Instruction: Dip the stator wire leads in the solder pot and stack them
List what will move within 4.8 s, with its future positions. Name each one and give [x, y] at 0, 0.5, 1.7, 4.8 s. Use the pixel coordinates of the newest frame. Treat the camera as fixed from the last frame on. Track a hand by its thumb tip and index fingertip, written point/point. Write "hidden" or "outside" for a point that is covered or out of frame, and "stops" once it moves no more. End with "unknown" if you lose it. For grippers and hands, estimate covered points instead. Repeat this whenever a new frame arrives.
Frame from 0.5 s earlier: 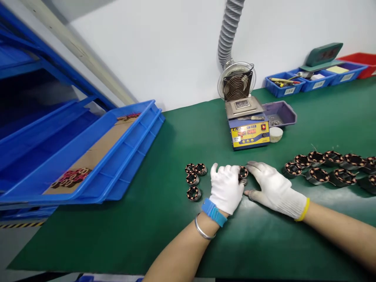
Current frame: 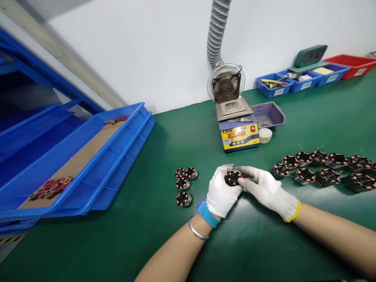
copper-wound stator ring: [233, 178] [239, 173] [241, 172] [232, 114]
left hand: [242, 180]/[231, 166] [241, 183]/[240, 184] [233, 180]/[234, 186] [236, 172]/[223, 155]
right hand: [239, 179]/[234, 169] [242, 177]/[242, 162] [244, 177]/[243, 163] [230, 117]/[233, 108]

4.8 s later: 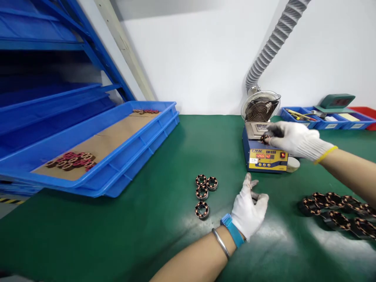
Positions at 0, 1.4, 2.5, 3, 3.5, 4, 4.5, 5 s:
copper-wound stator ring: [267, 138] [273, 115] [274, 114] [280, 136] [287, 164] [297, 202] stops
copper-wound stator ring: [212, 183] [212, 183] [212, 183] [212, 183] [216, 185] [251, 203] [254, 210] [255, 216]
left hand: [265, 197]/[250, 174] [268, 200]/[257, 178] [268, 200]/[257, 178] [268, 202]/[258, 179] [222, 197]/[217, 191] [255, 208]/[248, 193] [261, 217]/[253, 205] [262, 223]/[256, 211]
right hand: [266, 140]/[268, 132] [269, 119]/[277, 118] [269, 119]/[274, 118] unknown

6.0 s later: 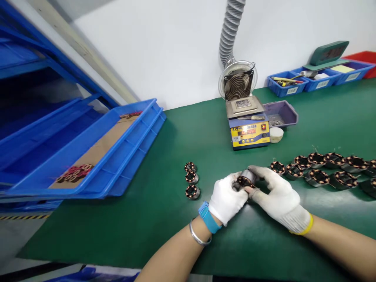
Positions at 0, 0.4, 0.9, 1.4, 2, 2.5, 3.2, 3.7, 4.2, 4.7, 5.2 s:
copper-wound stator ring: [246, 181] [252, 176] [250, 177] [254, 175] [258, 163] [245, 76] [242, 86] [233, 117] [217, 166] [237, 96] [237, 91]
left hand: [246, 189]/[247, 180] [230, 185]/[227, 193] [233, 175]/[231, 189] [223, 170]/[223, 178] [226, 169]/[229, 179] [254, 182]/[254, 183] [254, 184]/[254, 183] [243, 169]/[234, 155] [232, 169]/[225, 155] [244, 172]/[231, 154] [244, 173]/[235, 155]
right hand: [248, 186]/[248, 169] [252, 180]/[253, 165] [250, 182]/[251, 166] [253, 179]/[254, 163] [258, 166]/[262, 150] [241, 80]/[258, 77] [242, 97]/[242, 87] unknown

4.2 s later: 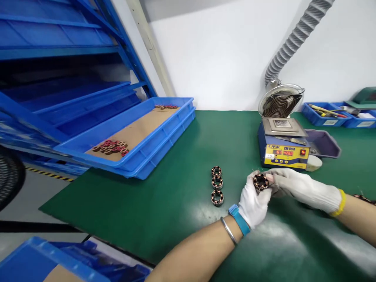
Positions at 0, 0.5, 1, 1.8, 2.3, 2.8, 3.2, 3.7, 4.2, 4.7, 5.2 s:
copper-wound stator ring: [261, 182] [285, 118] [283, 113] [287, 108] [302, 138] [324, 181] [350, 234] stops
copper-wound stator ring: [217, 172] [217, 172] [217, 172] [217, 172] [217, 172] [240, 177] [255, 187] [275, 205] [287, 202] [286, 205] [289, 202]
left hand: [270, 188]/[261, 172] [279, 194]/[264, 172] [279, 196]/[268, 174] [281, 196]/[270, 175] [257, 178]/[249, 162] [254, 187]/[240, 183] [264, 192]/[259, 192] [288, 215]/[282, 189] [282, 221]/[283, 225] [273, 199]/[273, 214] [281, 196]/[275, 211]
right hand: [261, 178]/[266, 185] [281, 119]/[288, 115] [276, 116]/[284, 114] [280, 112]/[287, 110] unknown

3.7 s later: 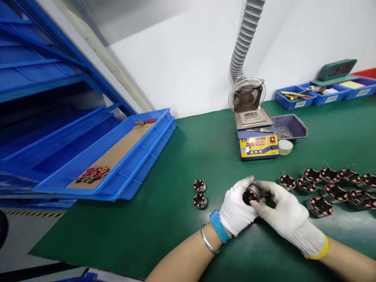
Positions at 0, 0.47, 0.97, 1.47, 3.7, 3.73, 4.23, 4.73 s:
copper-wound stator ring: [251, 195] [262, 190] [261, 193] [261, 190] [263, 190] [262, 190] [273, 149] [247, 166]
left hand: [261, 202]/[253, 178] [248, 210]/[250, 213] [236, 191]/[237, 206] [242, 187]/[241, 202] [269, 208]/[259, 209] [266, 204]/[258, 209] [255, 191]/[251, 197] [241, 184]/[242, 189]
right hand: [255, 199]/[254, 184] [262, 194]/[264, 178] [261, 198]/[263, 181] [259, 193]/[262, 180] unknown

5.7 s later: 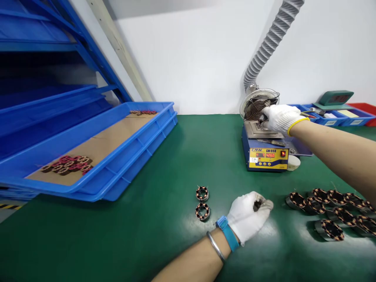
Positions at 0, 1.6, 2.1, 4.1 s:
copper-wound stator ring: [264, 118] [277, 117] [274, 122] [367, 240]
copper-wound stator ring: [202, 193] [202, 193] [202, 193] [246, 210]
left hand: [269, 206]/[268, 208] [265, 198]/[248, 176] [264, 198]/[250, 177] [256, 220]/[244, 186]
right hand: [262, 120]/[266, 116] [277, 118]/[283, 115] [271, 123]/[275, 120] [298, 246]/[290, 218]

